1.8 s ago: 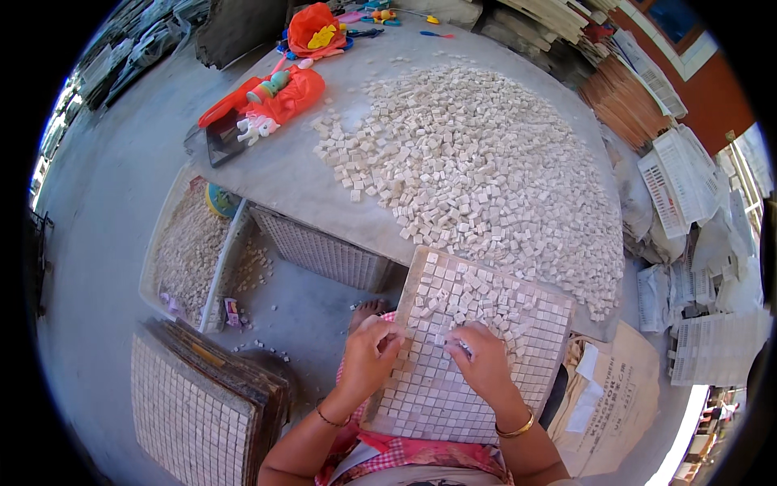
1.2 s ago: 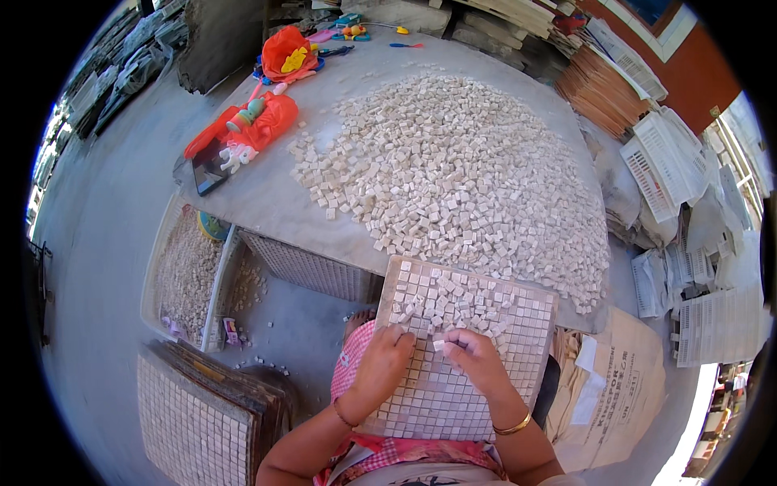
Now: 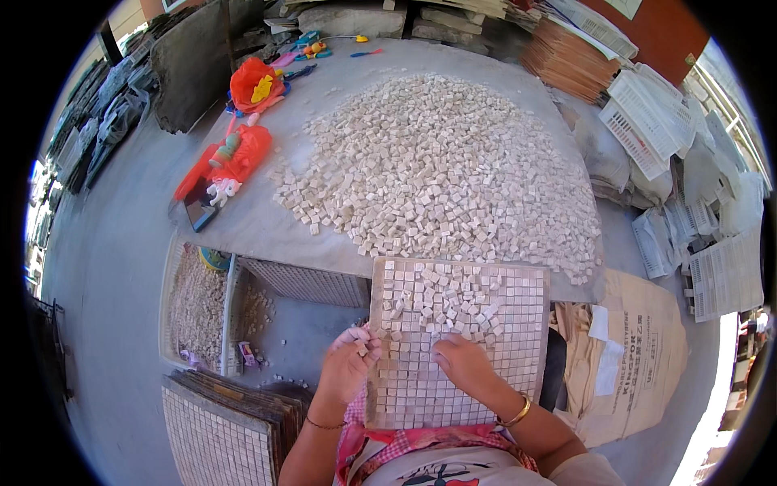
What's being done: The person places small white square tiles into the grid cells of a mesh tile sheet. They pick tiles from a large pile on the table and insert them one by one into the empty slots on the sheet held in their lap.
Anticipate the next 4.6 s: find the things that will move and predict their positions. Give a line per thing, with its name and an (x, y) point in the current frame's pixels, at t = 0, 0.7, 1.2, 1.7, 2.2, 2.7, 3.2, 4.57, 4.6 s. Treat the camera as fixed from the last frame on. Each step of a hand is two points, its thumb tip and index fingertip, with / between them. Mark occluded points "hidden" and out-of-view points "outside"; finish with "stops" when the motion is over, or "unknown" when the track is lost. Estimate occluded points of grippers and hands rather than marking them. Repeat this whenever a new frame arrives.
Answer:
handful of small white tiles: (362, 347) hidden hidden hidden hidden hidden (410, 400) hidden hidden
small white square tile: hidden hidden (456, 357) (458, 365) (452, 367) (456, 361) (428, 378) hidden hidden
left hand: (364, 338)/(366, 335) (403, 351)/(398, 347) (394, 342)/(389, 335) (391, 347)/(380, 339) (396, 336)/(394, 319) (409, 346)/(406, 340) (408, 381)/(423, 385) (389, 349)/(389, 336) (389, 349)/(389, 336)
right hand: (437, 357)/(437, 354) (421, 355)/(424, 350) (458, 352)/(454, 354) (457, 364)/(448, 364) (452, 366)/(444, 369) (463, 353)/(453, 358) (436, 381)/(432, 370) (420, 339)/(418, 331) (421, 338)/(418, 331)

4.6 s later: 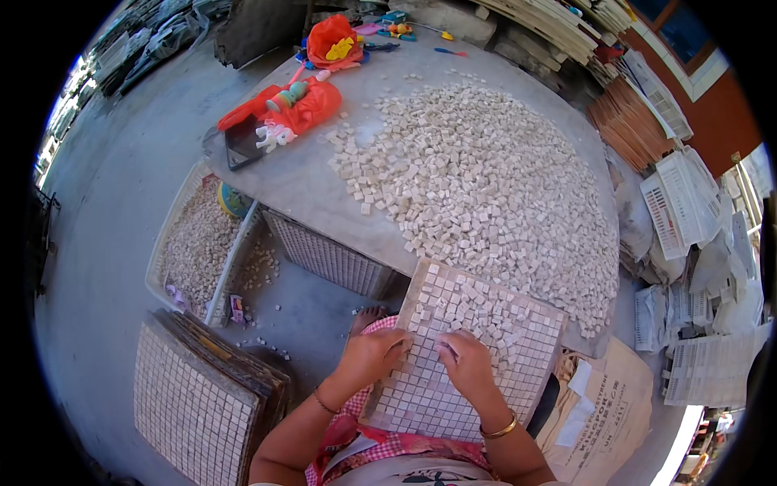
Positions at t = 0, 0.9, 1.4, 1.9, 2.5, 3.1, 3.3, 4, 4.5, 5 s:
handful of small white tiles: hidden (360, 354) (380, 344) (390, 338) hidden hidden hidden (404, 359) (395, 367) hidden
left hand: (402, 350)/(406, 337) (370, 352)/(374, 344) (395, 341)/(395, 332) (402, 333)/(402, 324) (415, 333)/(408, 323) (408, 337)/(405, 331) (408, 333)/(407, 328) (408, 352)/(416, 363) (395, 348)/(411, 359) (431, 313)/(441, 299)
right hand: (439, 348)/(438, 340) (411, 348)/(412, 339) (427, 322)/(430, 313) (429, 326)/(429, 319) (432, 313)/(434, 306) (432, 292)/(433, 280) (441, 289)/(440, 282) (435, 288)/(437, 281) (428, 301)/(430, 292) (479, 310)/(477, 306)

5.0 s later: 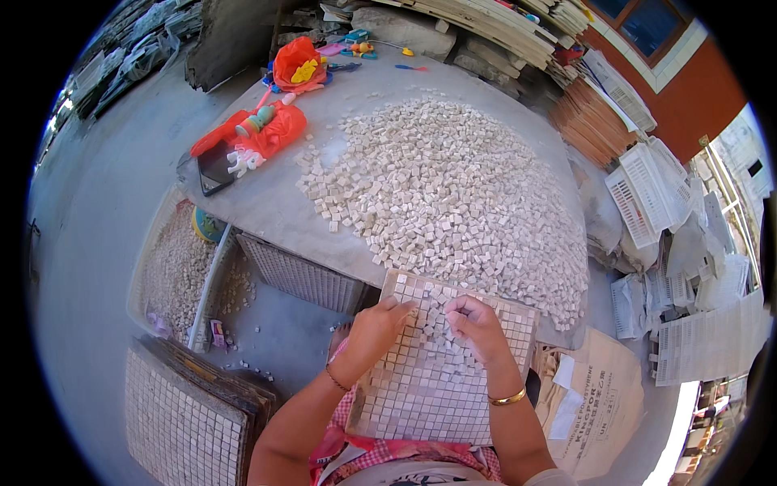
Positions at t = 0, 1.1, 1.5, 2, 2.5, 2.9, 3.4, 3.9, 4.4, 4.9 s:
handful of small white tiles: hidden hidden (358, 329) (353, 339) (364, 346) (354, 362) (361, 366) (343, 367) (364, 344) (371, 349)
small white square tile: hidden hidden hidden hidden hidden hidden (424, 323) (395, 339) (386, 337) hidden
left hand: (404, 321)/(412, 306) (357, 322)/(362, 320) (373, 324)/(380, 330) (367, 331)/(374, 337) (381, 340)/(384, 349) (352, 340)/(365, 356) (366, 346)/(375, 349) (349, 344)/(356, 346) (380, 342)/(382, 342) (418, 344)/(418, 337)
right hand: (449, 314)/(447, 310) (392, 323)/(393, 312) (416, 324)/(418, 315) (417, 317)/(418, 315) (422, 318)/(423, 316) (421, 320)/(422, 316) (423, 321)/(425, 321) (399, 338)/(401, 339) (398, 337)/(398, 336) (451, 364)/(453, 361)

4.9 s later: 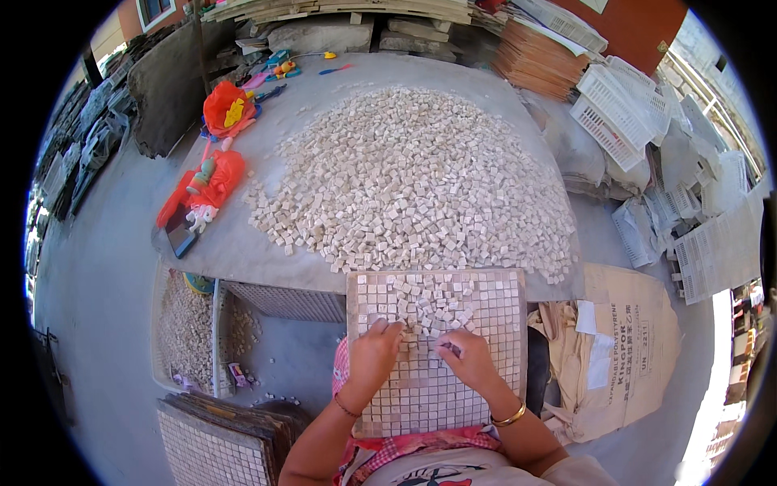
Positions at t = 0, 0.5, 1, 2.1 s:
handful of small white tiles: (356, 354) (363, 357) (333, 374) (352, 380)
left hand: (401, 338)/(399, 331) (382, 354)/(383, 351) (347, 369)/(350, 371) (359, 368)/(365, 369)
right hand: (439, 350)/(441, 346) (396, 361)/(397, 355) (379, 377)/(378, 371) (429, 357)/(427, 350)

